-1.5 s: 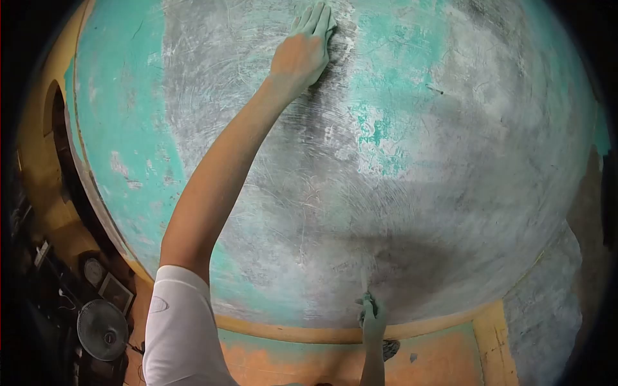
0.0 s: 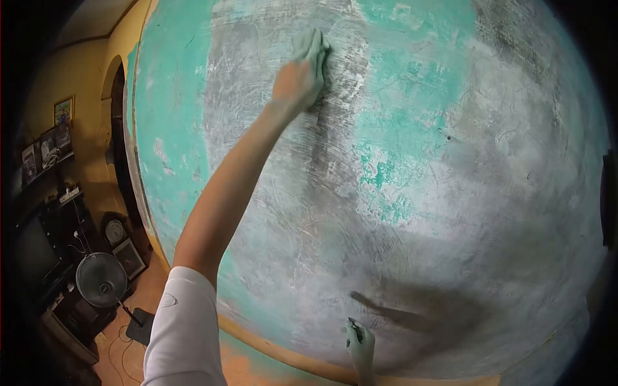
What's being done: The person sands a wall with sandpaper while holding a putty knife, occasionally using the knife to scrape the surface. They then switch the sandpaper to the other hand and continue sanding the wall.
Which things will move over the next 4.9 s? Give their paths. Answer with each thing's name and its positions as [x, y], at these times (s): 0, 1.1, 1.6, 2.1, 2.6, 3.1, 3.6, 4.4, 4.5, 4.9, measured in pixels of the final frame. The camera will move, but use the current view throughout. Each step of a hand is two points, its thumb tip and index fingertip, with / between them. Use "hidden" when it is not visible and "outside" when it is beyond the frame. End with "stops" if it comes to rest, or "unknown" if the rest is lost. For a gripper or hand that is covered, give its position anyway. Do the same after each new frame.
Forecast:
small piece of sandpaper: [323, 44] [268, 47] [283, 43] [278, 49] [270, 47] [313, 76] [222, 185] [214, 162] [221, 200] [233, 223]
putty knife: [352, 323] [295, 321] [292, 321] [303, 323] [322, 323] [323, 320] [296, 316] [286, 317] [287, 320] [295, 325]
left hand: [322, 52]/[317, 30] [265, 55]/[265, 34] [281, 51]/[283, 34] [276, 55]/[276, 36] [274, 48]/[270, 33] [309, 89]/[311, 63] [230, 197]/[224, 178] [219, 172]/[213, 154] [227, 208]/[221, 192] [241, 232]/[233, 217]
right hand: [350, 326]/[348, 322] [292, 322]/[294, 319] [289, 322]/[291, 319] [300, 325]/[300, 321] [319, 326]/[319, 322] [321, 322]/[318, 320] [299, 324]/[297, 321] [286, 326]/[287, 321] [288, 329]/[288, 324] [295, 334]/[296, 328]

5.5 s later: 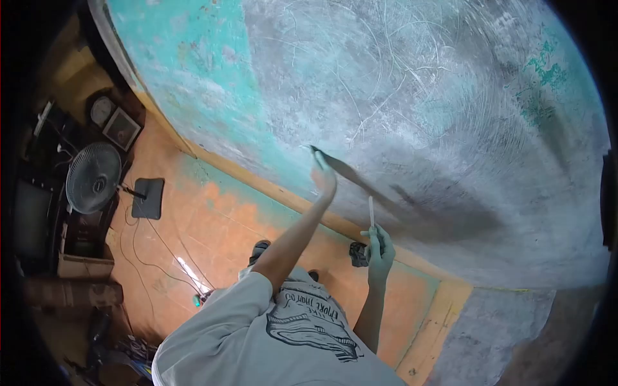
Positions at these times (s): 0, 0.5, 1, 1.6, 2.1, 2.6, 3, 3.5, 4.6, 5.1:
small piece of sandpaper: [312, 151] [317, 156] [314, 159] [310, 145] [307, 149] [327, 147] [337, 163] [325, 160] [296, 147] [304, 154]
putty knife: [372, 221] [403, 237] [368, 216] [360, 212] [370, 218] [375, 224] [375, 221] [375, 223] [367, 227] [374, 228]
left hand: [318, 150]/[312, 146] [322, 154]/[319, 155] [316, 157]/[309, 154] [311, 156]/[304, 151] [308, 152]/[301, 148] [320, 149]/[308, 140] [337, 161]/[325, 155] [327, 164]/[319, 158] [296, 150]/[290, 145] [305, 157]/[298, 153]
right hand: [375, 233]/[374, 223] [406, 249]/[403, 242] [374, 225]/[371, 218] [367, 222]/[364, 214] [375, 226]/[371, 219] [377, 225]/[378, 229] [378, 222]/[377, 223] [377, 226]/[376, 224] [371, 229]/[369, 227] [376, 232]/[375, 227]

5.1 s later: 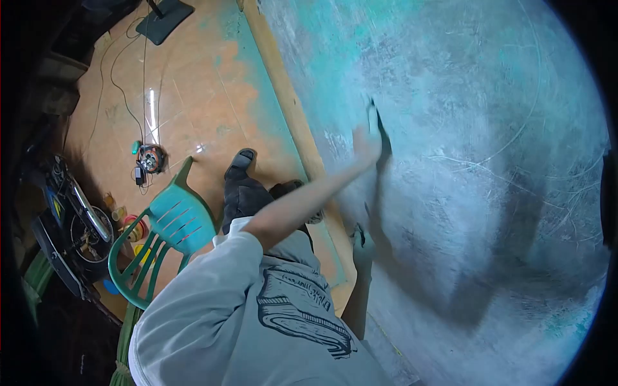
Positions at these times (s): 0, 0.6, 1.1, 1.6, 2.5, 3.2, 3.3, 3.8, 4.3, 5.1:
small piece of sandpaper: [371, 104] [360, 109] [353, 128] [341, 129] [342, 112] [330, 119] [340, 140] [333, 126] [330, 115] [323, 87]
putty knife: [357, 225] [352, 240] [357, 240] [351, 239] [349, 238] [347, 233] [346, 233] [341, 231] [342, 225] [340, 213]
left hand: [372, 110]/[364, 97] [365, 117]/[360, 107] [356, 135]/[353, 123] [344, 133]/[337, 122] [347, 114]/[336, 103] [334, 122]/[326, 111] [344, 141]/[336, 130] [337, 129]/[330, 121] [334, 117]/[326, 109] [327, 91]/[320, 83]
right hand: [357, 231]/[358, 225] [353, 246]/[353, 241] [361, 246]/[361, 240] [356, 245]/[355, 238] [353, 245]/[351, 239] [351, 240]/[350, 233] [350, 239]/[349, 232] [346, 238]/[345, 232] [346, 232]/[345, 225] [344, 221]/[344, 215]

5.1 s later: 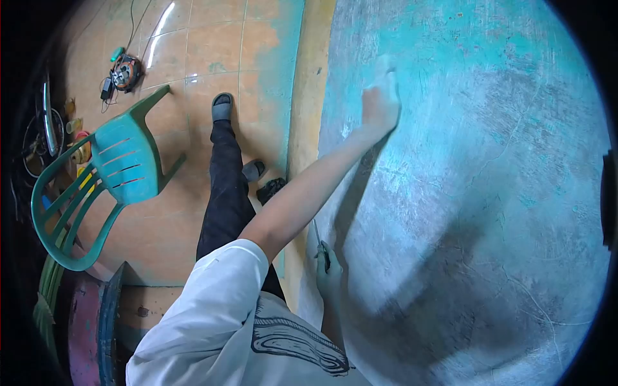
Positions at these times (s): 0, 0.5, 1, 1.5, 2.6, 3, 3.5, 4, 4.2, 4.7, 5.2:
small piece of sandpaper: [388, 69] [377, 81] [380, 96] [393, 108] [445, 124] [451, 118] [436, 122] [451, 115] [407, 152] [420, 178] [418, 178]
putty knife: [320, 242] [321, 242] [318, 247] [318, 245] [322, 248] [323, 245] [322, 242] [323, 244] [326, 247] [328, 262] [317, 266]
left hand: [393, 78]/[385, 62] [385, 89]/[378, 74] [387, 104]/[382, 87] [398, 120]/[396, 100] [440, 148]/[443, 116] [447, 141]/[447, 107] [437, 138]/[436, 107] [452, 129]/[452, 100] [408, 168]/[410, 147] [422, 185]/[425, 163] [418, 184]/[422, 158]
right hand: [322, 255]/[323, 245] [324, 255]/[326, 245] [321, 259]/[323, 249] [320, 256]/[322, 245] [323, 257]/[325, 247] [325, 255]/[325, 245] [324, 250]/[326, 239] [325, 253]/[326, 243] [328, 256]/[330, 246] [330, 273]/[333, 261] [320, 278]/[322, 267]

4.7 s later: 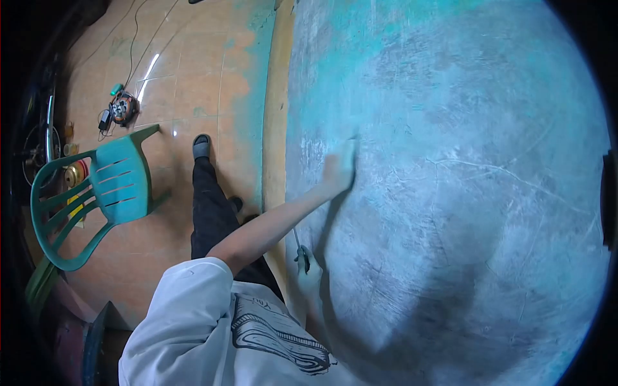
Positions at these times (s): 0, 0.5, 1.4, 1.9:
small piece of sandpaper: [352, 142] [351, 143] [301, 108] [287, 140]
putty knife: [299, 246] [291, 257] [281, 237] [279, 234]
left hand: [353, 143]/[355, 133] [351, 145]/[351, 129] [306, 102]/[301, 105] [281, 133]/[288, 137]
right hand: [302, 255]/[304, 246] [295, 268]/[296, 260] [280, 246]/[281, 239] [279, 242]/[281, 235]

